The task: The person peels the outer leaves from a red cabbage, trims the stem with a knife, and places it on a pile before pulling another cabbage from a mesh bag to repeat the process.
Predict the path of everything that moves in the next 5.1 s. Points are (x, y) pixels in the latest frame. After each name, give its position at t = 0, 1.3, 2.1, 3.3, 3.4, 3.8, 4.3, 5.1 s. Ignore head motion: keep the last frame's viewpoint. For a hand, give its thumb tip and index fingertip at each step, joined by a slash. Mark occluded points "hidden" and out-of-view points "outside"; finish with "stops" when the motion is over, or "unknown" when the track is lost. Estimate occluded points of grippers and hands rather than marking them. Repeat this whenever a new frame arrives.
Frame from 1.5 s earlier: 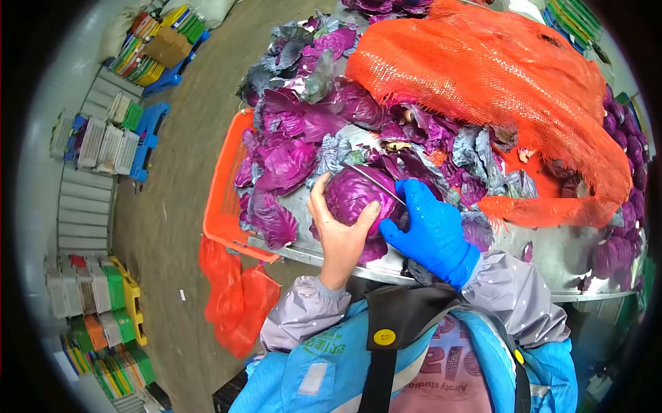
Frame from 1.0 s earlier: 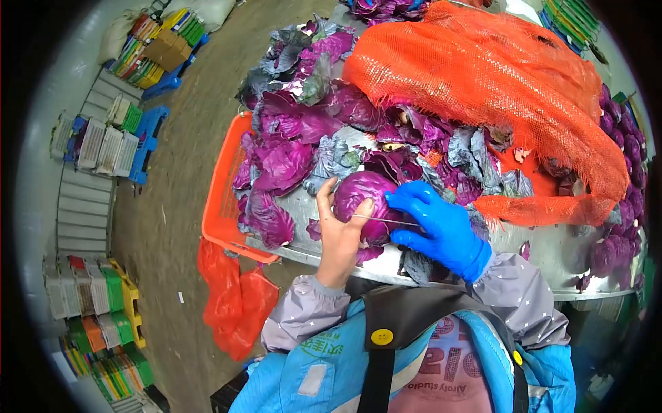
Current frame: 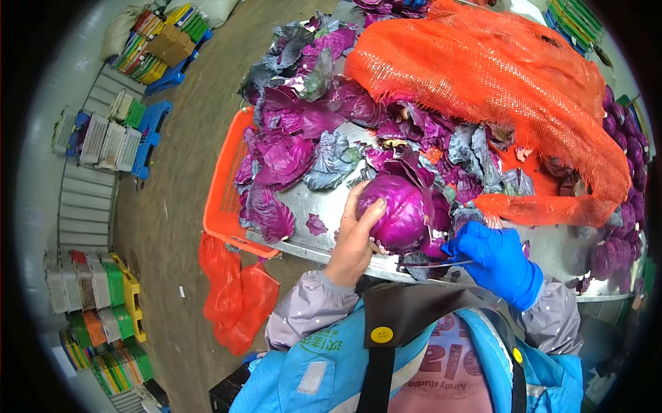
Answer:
red cabbage: (394, 213) (394, 209) (393, 205) (413, 215) (454, 216) (595, 258) hidden hidden
curved knife: (439, 264) (414, 216) (420, 206) (483, 220) (504, 215) (573, 288) (619, 244) hidden
orange mesh sack: (491, 98) (491, 98) (491, 98) (491, 98) (491, 98) (491, 98) (491, 98) (492, 123)
left hand: (379, 201)/(372, 181) (371, 195)/(383, 187) (372, 210)/(392, 181) (412, 216)/(428, 199) (439, 202)/(456, 195) (525, 251)/(521, 224) (450, 244)/(469, 217) (466, 151)/(474, 132)
right hand: (457, 262)/(449, 247) (420, 228)/(437, 190) (422, 233)/(418, 189) (473, 255)/(470, 217) (502, 246)/(488, 218) (603, 281)/(599, 254) (627, 235)/(623, 226) (571, 157)/(571, 154)

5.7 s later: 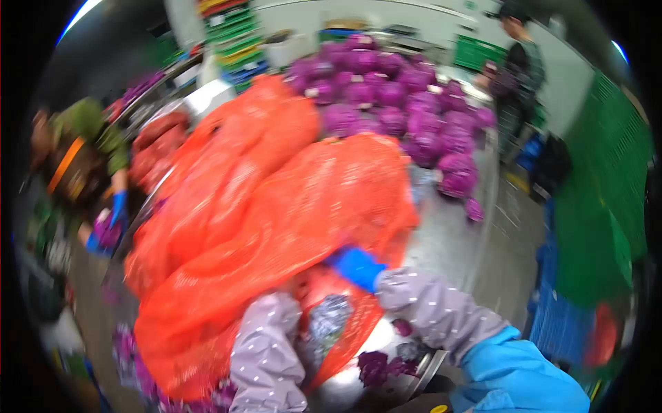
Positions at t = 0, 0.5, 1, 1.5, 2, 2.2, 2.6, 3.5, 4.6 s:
red cabbage: hidden hidden hidden hidden outside (303, 412) (305, 403) outside outside
curved knife: hidden hidden hidden hidden hidden (313, 405) (317, 398) (323, 386) (291, 397)
orange mesh sack: (290, 243) (281, 245) (273, 247) (264, 249) stops

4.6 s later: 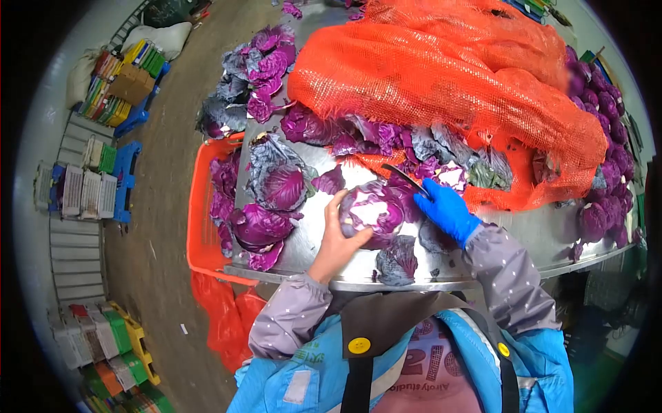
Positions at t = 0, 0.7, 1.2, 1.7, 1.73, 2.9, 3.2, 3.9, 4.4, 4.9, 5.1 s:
red cabbage: (371, 215) (380, 206) (372, 216) (391, 215) (390, 215) (391, 218) (394, 211) (391, 218) (401, 218) hidden hidden
curved knife: (409, 181) (411, 189) (413, 195) (398, 198) (396, 199) (401, 192) (392, 189) (415, 177) (415, 188) (437, 232) (455, 223)
left hand: (373, 233)/(348, 192) (391, 215)/(357, 184) (375, 224)/(336, 195) (407, 235)/(366, 191) (407, 234)/(366, 190) (405, 239)/(361, 192) (413, 228)/(372, 187) (407, 241)/(367, 197) (412, 241)/(375, 197) unknown
right hand: (414, 199)/(420, 187) (392, 181)/(379, 169) (417, 215)/(416, 212) (416, 219)/(407, 193) (413, 219)/(402, 193) (428, 218)/(416, 194) (420, 214)/(404, 187) (413, 205)/(425, 178) (419, 222)/(423, 211) (452, 246)/(452, 239) (464, 238)/(463, 233)

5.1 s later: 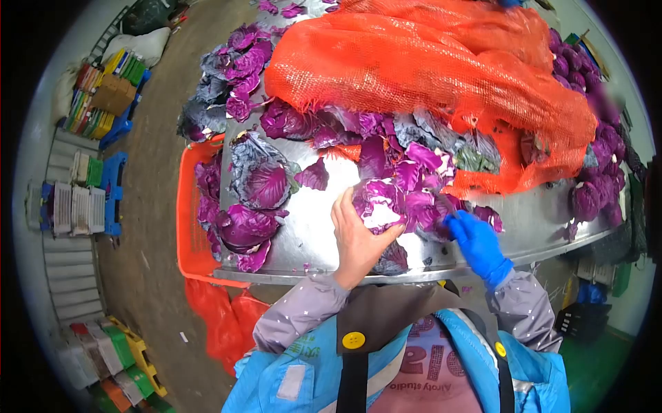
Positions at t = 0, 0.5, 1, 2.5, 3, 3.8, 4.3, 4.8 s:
red cabbage: hidden hidden (373, 210) (369, 205) (378, 211) (395, 220) (383, 212) (378, 208)
curved knife: (445, 210) (445, 195) (425, 174) (447, 154) (380, 188) (404, 155) (407, 179) (415, 181)
right hand: (455, 224)/(454, 219) (441, 219)/(443, 210) (417, 198)/(424, 188) (436, 189)/(438, 171) (405, 214)/(389, 186) (409, 174)/(408, 159) (399, 212)/(408, 188) (411, 209)/(409, 181)

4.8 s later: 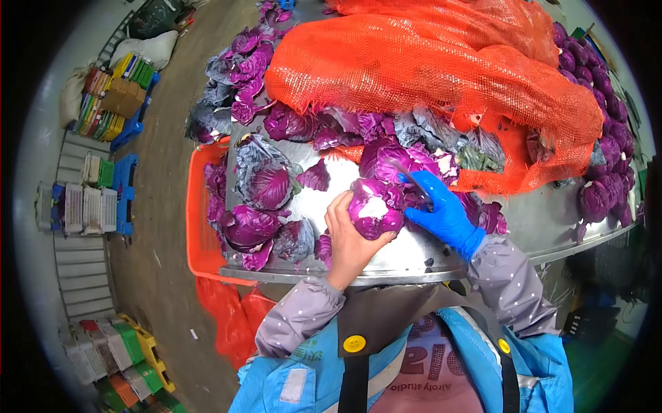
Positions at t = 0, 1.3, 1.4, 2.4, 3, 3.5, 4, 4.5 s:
red cabbage: (375, 209) (366, 220) (367, 221) (350, 228) (376, 221) (390, 249) (358, 221) (354, 217)
curved knife: (413, 182) (404, 162) (390, 170) (419, 163) (403, 146) (431, 149) (454, 152) (436, 169)
left hand: (392, 233)/(351, 193) (376, 250)/(339, 206) (375, 251)/(341, 207) (362, 234)/(323, 200) (383, 243)/(345, 190) (395, 270)/(363, 210) (360, 233)/(319, 192) (334, 214)/(319, 193)
right hand: (409, 210)/(407, 182) (404, 191)/(408, 170) (389, 197)/(395, 172) (411, 182)/(415, 173) (414, 176)/(416, 151) (430, 189)/(432, 187) (441, 187)/(441, 173) (422, 215)/(419, 195)

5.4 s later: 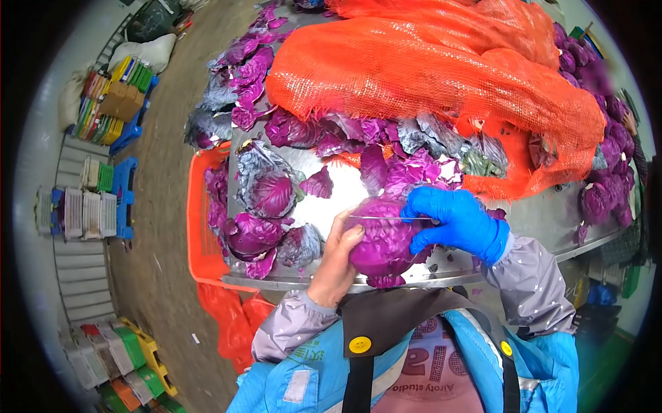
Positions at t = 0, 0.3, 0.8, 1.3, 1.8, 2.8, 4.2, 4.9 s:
red cabbage: (381, 236) (378, 230) (376, 225) (377, 223) (375, 229) (391, 240) (545, 219) (632, 166)
curved knife: (399, 219) (439, 207) (397, 254) (412, 191) (410, 212) (412, 203) (531, 255) (613, 175)
left hand: (358, 227)/(360, 206) (351, 220)/(357, 204) (334, 210)/(355, 203) (346, 218)/(365, 202) (328, 209)/(361, 202) (348, 216)/(373, 210) (502, 227)/(495, 188) (510, 149)/(499, 132)
right hand: (414, 248)/(407, 216) (438, 243)/(439, 229) (409, 260)/(398, 238) (401, 248)/(406, 182) (407, 234)/(411, 205) (424, 208)/(424, 185) (541, 219)/(527, 196) (618, 159)/(607, 153)

